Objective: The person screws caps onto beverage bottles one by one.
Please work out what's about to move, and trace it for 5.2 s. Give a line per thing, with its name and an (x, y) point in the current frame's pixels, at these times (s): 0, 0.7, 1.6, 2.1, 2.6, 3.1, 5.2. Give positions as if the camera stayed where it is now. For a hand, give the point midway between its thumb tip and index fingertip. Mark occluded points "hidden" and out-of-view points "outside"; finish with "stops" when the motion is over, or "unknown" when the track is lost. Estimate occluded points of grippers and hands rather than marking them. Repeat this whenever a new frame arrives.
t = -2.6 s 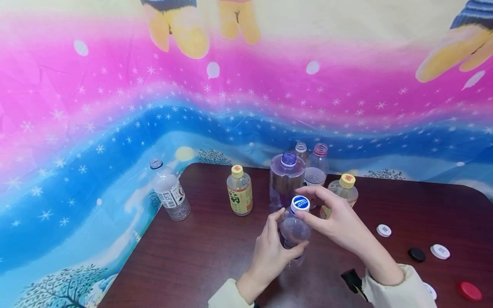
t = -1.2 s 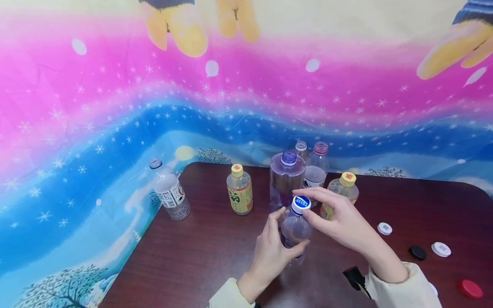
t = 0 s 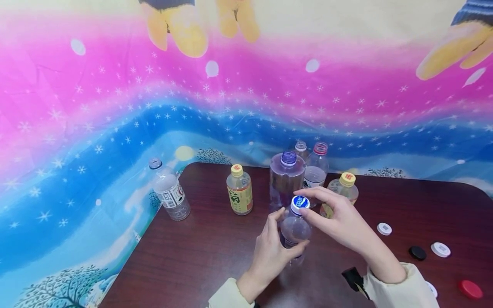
clear bottle with blue label: (294, 233) (294, 232) (295, 232) (295, 234) (296, 234) (294, 235) (192, 191)
white cap with blue logo: (300, 204) (301, 203) (300, 204) (301, 204) (300, 204) (299, 204) (183, 159)
left hand: (298, 226) (298, 226) (298, 227) (299, 226) (299, 227) (298, 227) (191, 181)

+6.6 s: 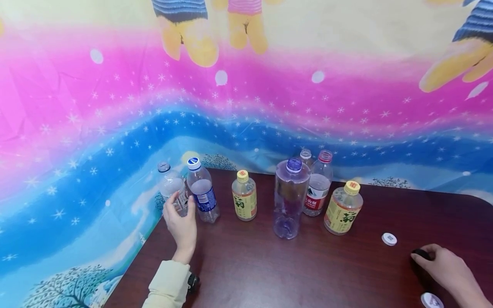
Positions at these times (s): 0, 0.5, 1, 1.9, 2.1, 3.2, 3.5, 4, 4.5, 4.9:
clear bottle with white and black label: (173, 193) (174, 193) (173, 194) (196, 218) (216, 220) (295, 236) stops
black bottle cap: (421, 255) (424, 252) (423, 247) (393, 212) (379, 205) (317, 201) (311, 200) (301, 202) stops
left hand: (185, 195) (170, 190) (170, 191) (195, 215) (215, 218) (297, 234) stops
right hand: (426, 263) (424, 257) (426, 248) (392, 213) (378, 207) (314, 201) (307, 203) (301, 204) stops

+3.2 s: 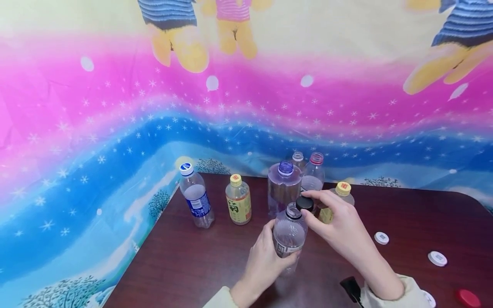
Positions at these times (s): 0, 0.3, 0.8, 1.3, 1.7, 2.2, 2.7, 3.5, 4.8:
black bottle cap: (304, 204) (299, 203) (292, 207) stops
right hand: (306, 203) (299, 205) (293, 206) (292, 207) (293, 208) (293, 210) (292, 208) stops

